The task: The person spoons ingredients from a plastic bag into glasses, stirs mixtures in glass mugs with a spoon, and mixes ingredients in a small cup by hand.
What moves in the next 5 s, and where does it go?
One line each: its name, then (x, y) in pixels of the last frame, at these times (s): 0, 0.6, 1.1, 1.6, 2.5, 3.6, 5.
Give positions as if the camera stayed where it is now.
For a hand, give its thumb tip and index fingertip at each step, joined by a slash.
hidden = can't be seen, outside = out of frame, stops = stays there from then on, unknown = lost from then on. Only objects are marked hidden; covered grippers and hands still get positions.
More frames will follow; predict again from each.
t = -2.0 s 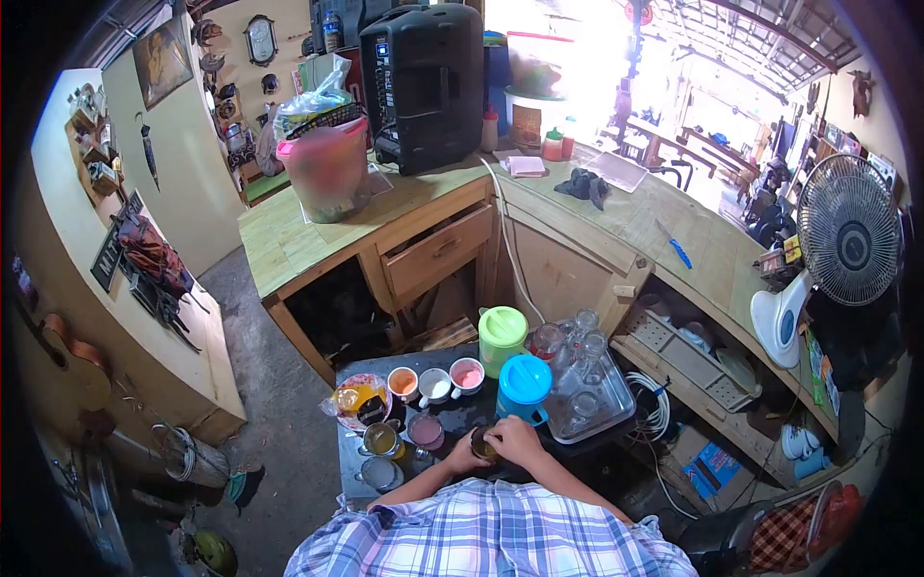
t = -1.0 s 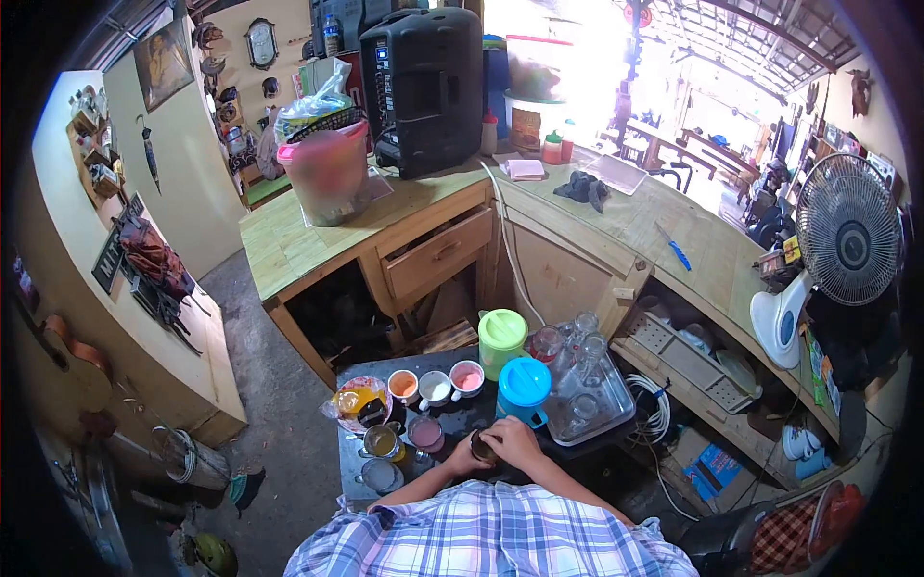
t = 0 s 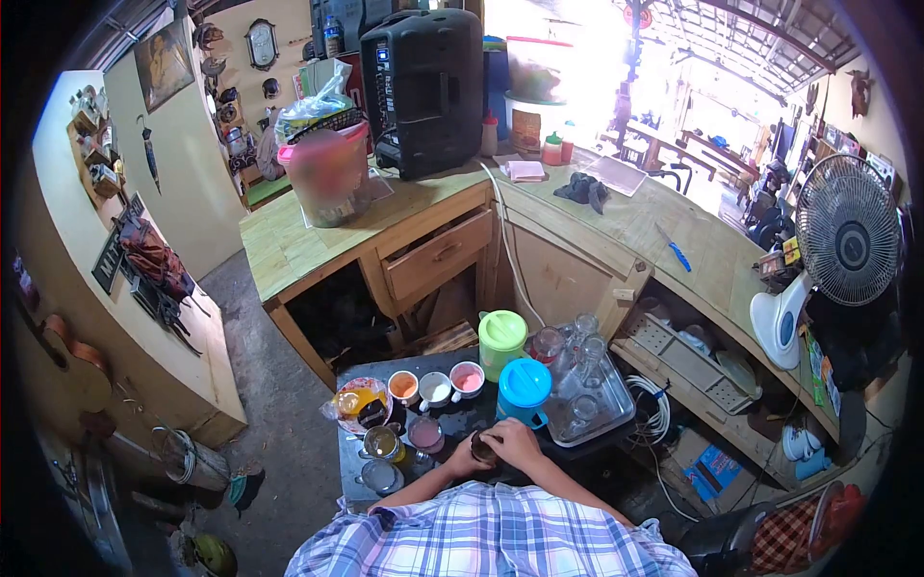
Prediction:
blue plastic pitcher: (523, 392) (523, 392) (523, 392) (523, 392) (522, 392) (531, 450) (535, 457)
left hand: (493, 469)/(492, 437) (492, 468)/(479, 429) (488, 467)/(465, 431) (480, 456)/(471, 425) (485, 447)/(485, 439) (478, 450)/(474, 445) (476, 454)/(473, 448)
right hand: (483, 438)/(487, 436) (489, 442)/(494, 440) (489, 442)/(493, 440) (488, 443)/(490, 437) (530, 394)/(559, 390) (519, 455)/(532, 418) (528, 453)/(541, 421)

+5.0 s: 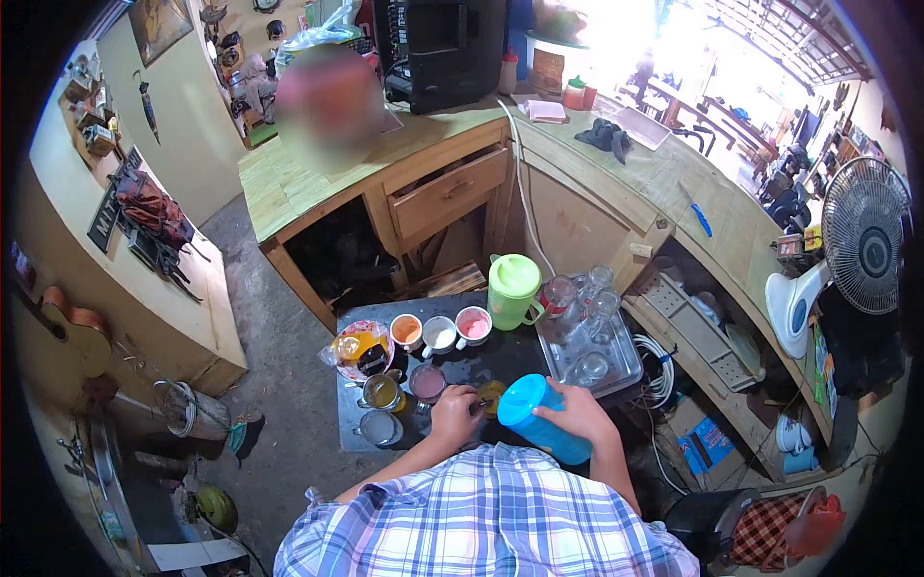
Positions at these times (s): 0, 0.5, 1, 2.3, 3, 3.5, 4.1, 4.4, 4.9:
blue plastic pitcher: (543, 418) (547, 371) (531, 346) stops
small metal spoon: (478, 405) (483, 404) (484, 405) (496, 394) (494, 392) stops
left hand: (480, 409)/(477, 403) (489, 408)/(485, 402) (492, 406)/(488, 398) (480, 430)/(468, 418) (497, 428)/(468, 381) (504, 419)/(485, 377) (503, 418)/(493, 387) stops
right hand: (536, 414)/(551, 379) (561, 367)/(573, 353) (541, 370)/(579, 351) (495, 397)/(503, 396) (495, 394)/(502, 392) stops

